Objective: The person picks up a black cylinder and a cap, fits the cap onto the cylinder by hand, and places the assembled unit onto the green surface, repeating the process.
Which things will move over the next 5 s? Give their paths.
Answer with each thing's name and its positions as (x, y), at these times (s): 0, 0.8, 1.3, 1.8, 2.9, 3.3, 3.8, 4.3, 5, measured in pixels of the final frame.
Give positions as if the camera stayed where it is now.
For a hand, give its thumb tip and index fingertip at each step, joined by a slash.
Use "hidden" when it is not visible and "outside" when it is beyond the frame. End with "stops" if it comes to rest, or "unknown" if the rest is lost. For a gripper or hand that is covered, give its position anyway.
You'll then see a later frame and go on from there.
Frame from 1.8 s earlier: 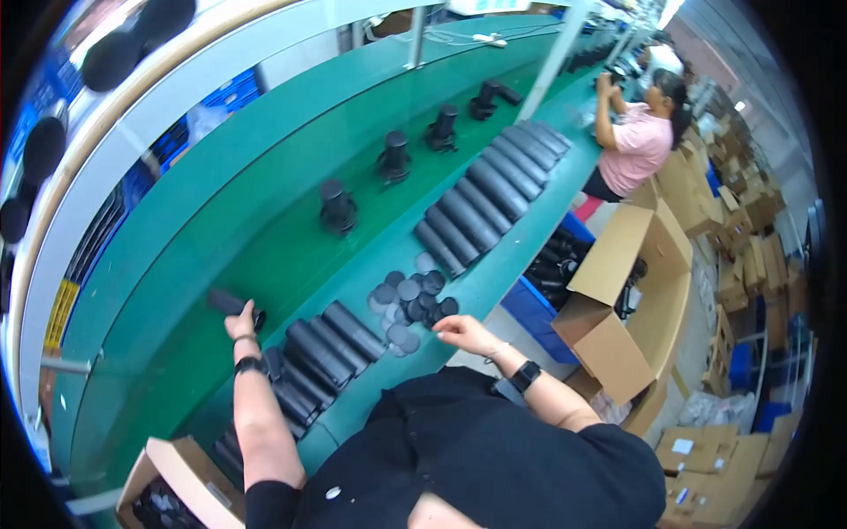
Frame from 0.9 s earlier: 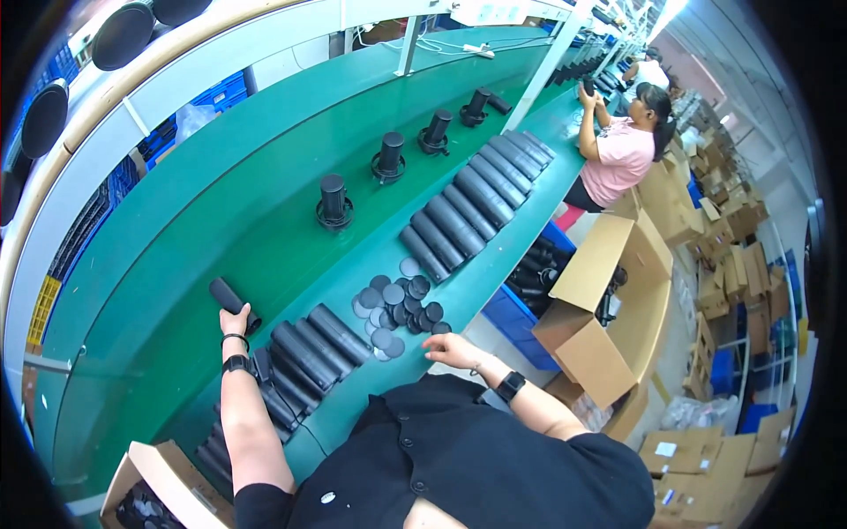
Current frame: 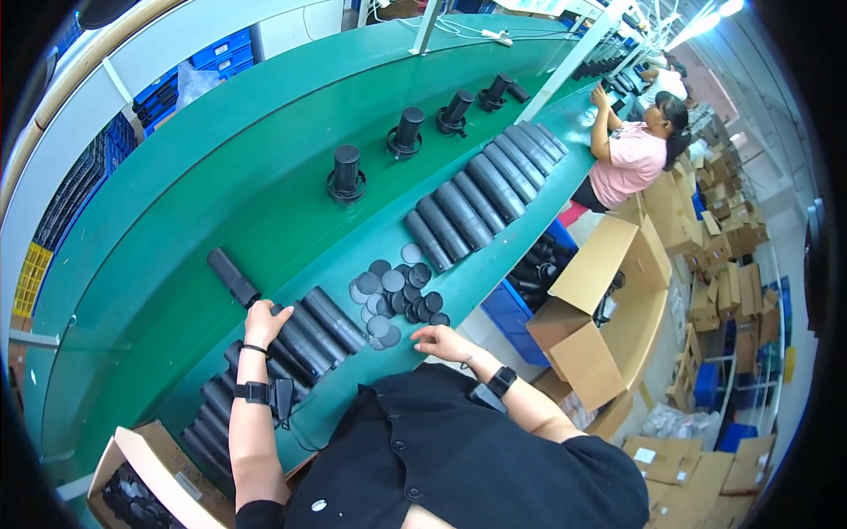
black cylinder: (299, 344) (325, 377) (322, 375) (326, 372) (340, 370) (331, 379) (327, 384) (318, 392) (314, 397)
round black cap: hidden hidden (370, 268) (355, 293) (343, 354) (341, 352) (344, 348) (338, 353) (331, 374)
left hand: (291, 310)/(269, 310) (342, 383)/(305, 349) (335, 370)/(306, 354) (345, 368)/(322, 341) (369, 364)/(339, 334) (366, 361)/(335, 334) (366, 362)/(337, 336) (355, 358)/(338, 341) (350, 378)/(313, 347)
right hand: (416, 347)/(413, 339) (388, 297)/(384, 289) (372, 260)/(376, 257) (359, 284)/(357, 281) (357, 362)/(332, 341) (358, 362)/(332, 342) (360, 354)/(334, 342) (356, 361)/(329, 348) (333, 374)/(320, 369)

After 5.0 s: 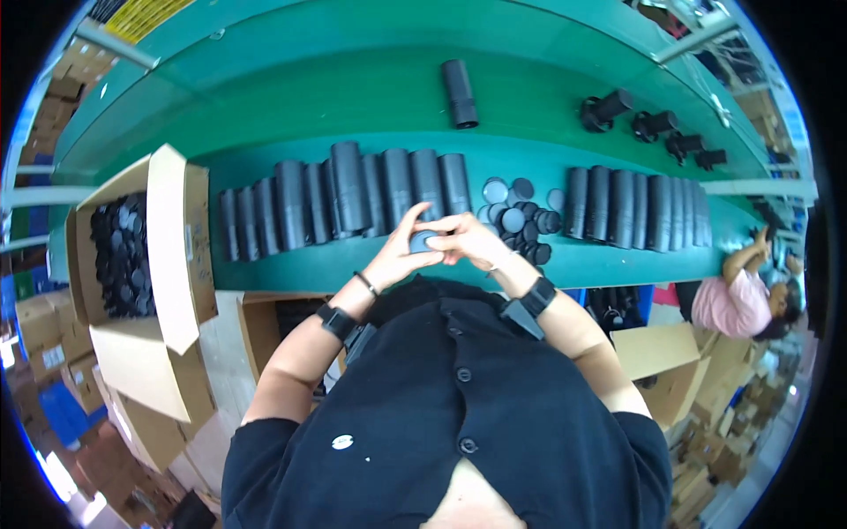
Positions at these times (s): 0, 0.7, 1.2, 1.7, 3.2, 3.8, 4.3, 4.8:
black cylinder: (426, 247) (461, 173) (433, 82) (483, 95) stops
black cylinder: (348, 186) (348, 190) (347, 193) (348, 220) (425, 237) (434, 242) (434, 239) (419, 237)
round black cap: hidden hidden hidden hidden (508, 199) (473, 195) (463, 216) (483, 221)
left hand: (441, 259)/(427, 207) (336, 147)/(356, 143) (355, 171)/(332, 136) (352, 202)/(337, 184) (442, 252)/(446, 211) (448, 267)/(462, 217) (446, 253)/(457, 213) (437, 244)/(433, 206)
right hand: (429, 243)/(417, 230) (425, 215)/(426, 166) (405, 126)/(407, 92) (478, 183)/(475, 174) (520, 200)/(522, 190) (480, 197)/(477, 180) (476, 210)/(452, 201) (501, 219)/(478, 200)

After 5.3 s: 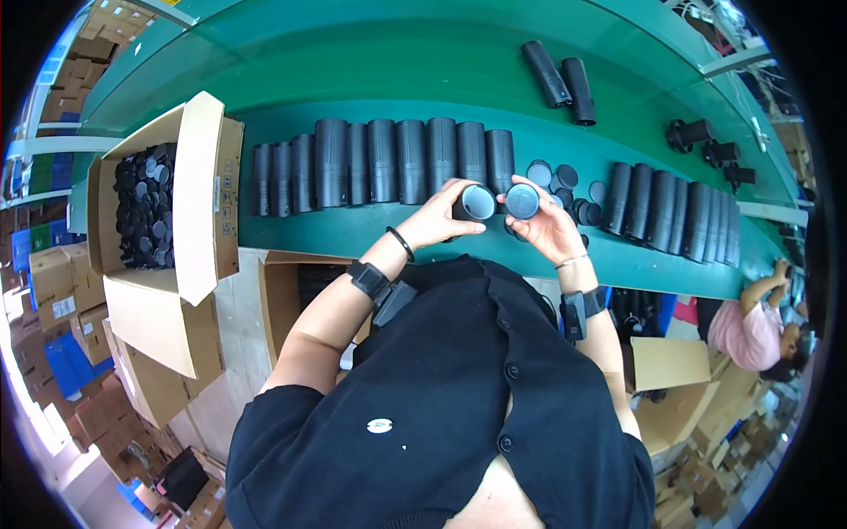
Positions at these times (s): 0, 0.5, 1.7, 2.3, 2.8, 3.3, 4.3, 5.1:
black cylinder: (467, 210) (467, 213) (452, 215) (448, 211) (445, 214) (485, 155) (549, 77) (549, 77)
black cylinder: (499, 163) (499, 163) (499, 163) (499, 163) (499, 163) (498, 172) (497, 194) (464, 205)
round black cap: (521, 201) (487, 201) (485, 204) (479, 205) (464, 214) hidden hidden hidden
left hand: (485, 232)/(479, 189) (492, 233)/(484, 188) (499, 229)/(488, 193) (489, 223)/(484, 194) (480, 229)/(472, 179) (447, 135)/(461, 130) (494, 211)/(502, 167) (476, 214)/(476, 178)
right hand: (544, 196)/(515, 177) (492, 220)/(486, 180) (499, 224)/(482, 193) (484, 225)/(477, 195) (467, 212)/(457, 199) (501, 202)/(508, 165) (542, 158)/(544, 155) (560, 168)/(559, 162)

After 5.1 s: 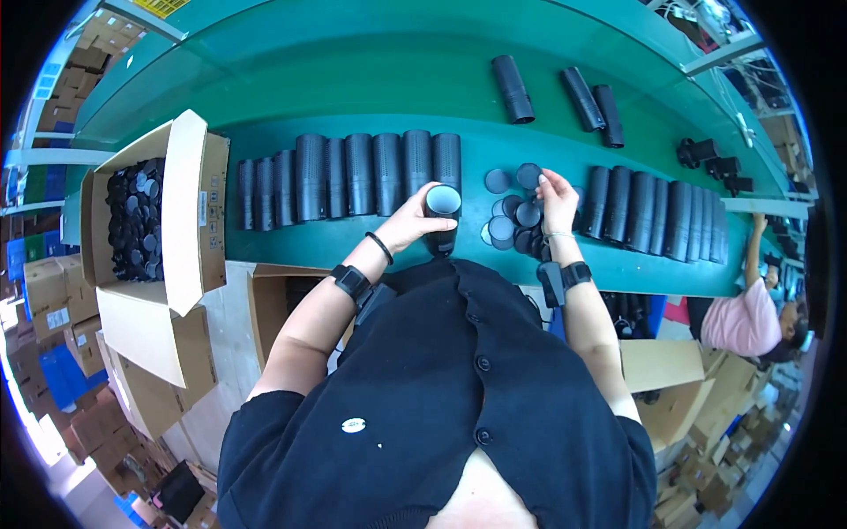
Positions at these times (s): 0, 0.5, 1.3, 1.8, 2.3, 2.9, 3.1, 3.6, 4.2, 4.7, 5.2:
black cylinder: (442, 218) (455, 220) (447, 225) (436, 225) (433, 228) (411, 227) (401, 216) (491, 80) (498, 80) stops
black cylinder: (311, 176) (311, 176) (311, 176) (311, 176) (311, 176) (311, 176) (311, 176) (306, 173) (372, 206) (406, 205) (390, 189)
round black cap: (529, 176) (486, 196) (469, 217) (468, 214) (459, 223) (442, 216) hidden hidden hidden hidden hidden
left hand: (454, 226)/(454, 190) (470, 240)/(484, 203) (470, 245)/(476, 208) (477, 240)/(475, 208) (470, 239)/(468, 203) (456, 225)/(453, 185) (420, 175)/(434, 160) (324, 165)/(287, 134) (392, 218)/(384, 176) (395, 196)/(419, 180) (381, 173)/(407, 154)
right hand: (540, 177)/(539, 171) (503, 198)/(497, 187) (481, 239)/(468, 201) (482, 236)/(467, 203) (470, 228)/(460, 203) (452, 218)/(443, 202) (453, 248)/(448, 197) (498, 113)/(519, 92) (494, 183)/(493, 162) (443, 230)/(433, 180) (457, 212)/(448, 167)

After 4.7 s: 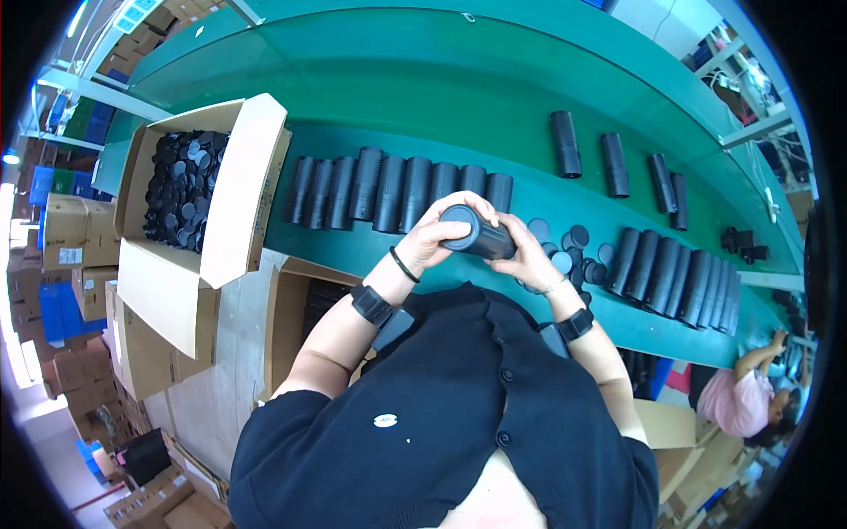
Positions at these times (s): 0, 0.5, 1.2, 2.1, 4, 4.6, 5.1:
black cylinder: (478, 234) (452, 210) (510, 108) (534, 150) stops
black cylinder: (367, 183) (367, 183) (359, 194) (358, 219) (474, 253) (481, 256) (483, 259)
round black cap: hidden hidden hidden (538, 223) hidden (513, 254) (493, 253)
left hand: (463, 225)/(483, 215) (451, 202)/(473, 189) (371, 160)/(366, 146) (371, 212)/(357, 189) (481, 271)/(482, 224) (490, 278)/(490, 239) (495, 279)/(492, 237)
right hand: (489, 264)/(489, 217) (504, 250)/(504, 208) (515, 155)/(538, 140) (536, 231)/(543, 210) (521, 272)/(511, 237) (515, 277)/(506, 241) (501, 273)/(495, 243)

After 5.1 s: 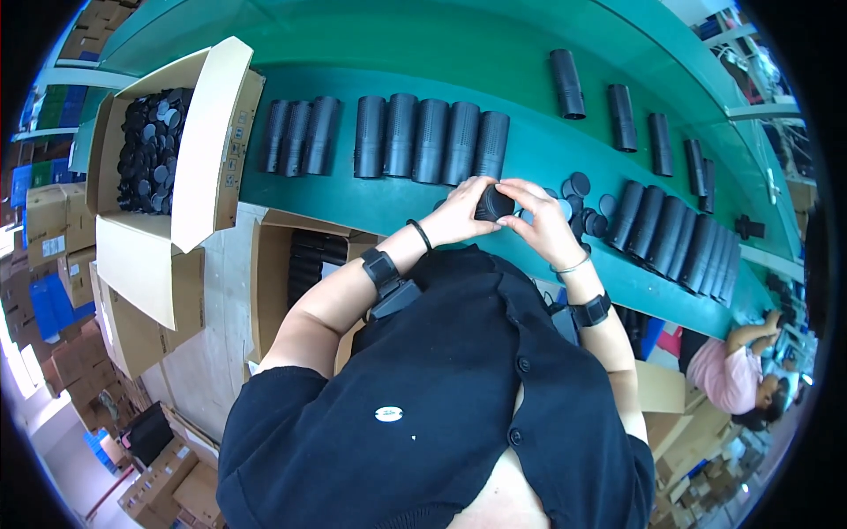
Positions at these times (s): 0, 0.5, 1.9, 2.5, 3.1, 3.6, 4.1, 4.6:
black cylinder: (486, 206) (486, 205) (480, 200) (476, 201) (471, 197) (463, 198) (456, 199) (452, 191)
round black cap: (498, 200) (497, 200) (492, 198) (486, 198) (528, 183) (537, 172) stops
left hand: (498, 228)/(495, 182) (505, 218)/(498, 190) (499, 210)/(493, 188) (496, 211)/(491, 184) (487, 214)/(478, 181) unknown
right hand: (506, 223)/(500, 189) (508, 220)/(498, 189) (497, 218)/(491, 186) (496, 214)/(487, 185) (522, 198)/(525, 163) (528, 216)/(525, 203) (500, 217)/(497, 213) (542, 192)/(540, 182)

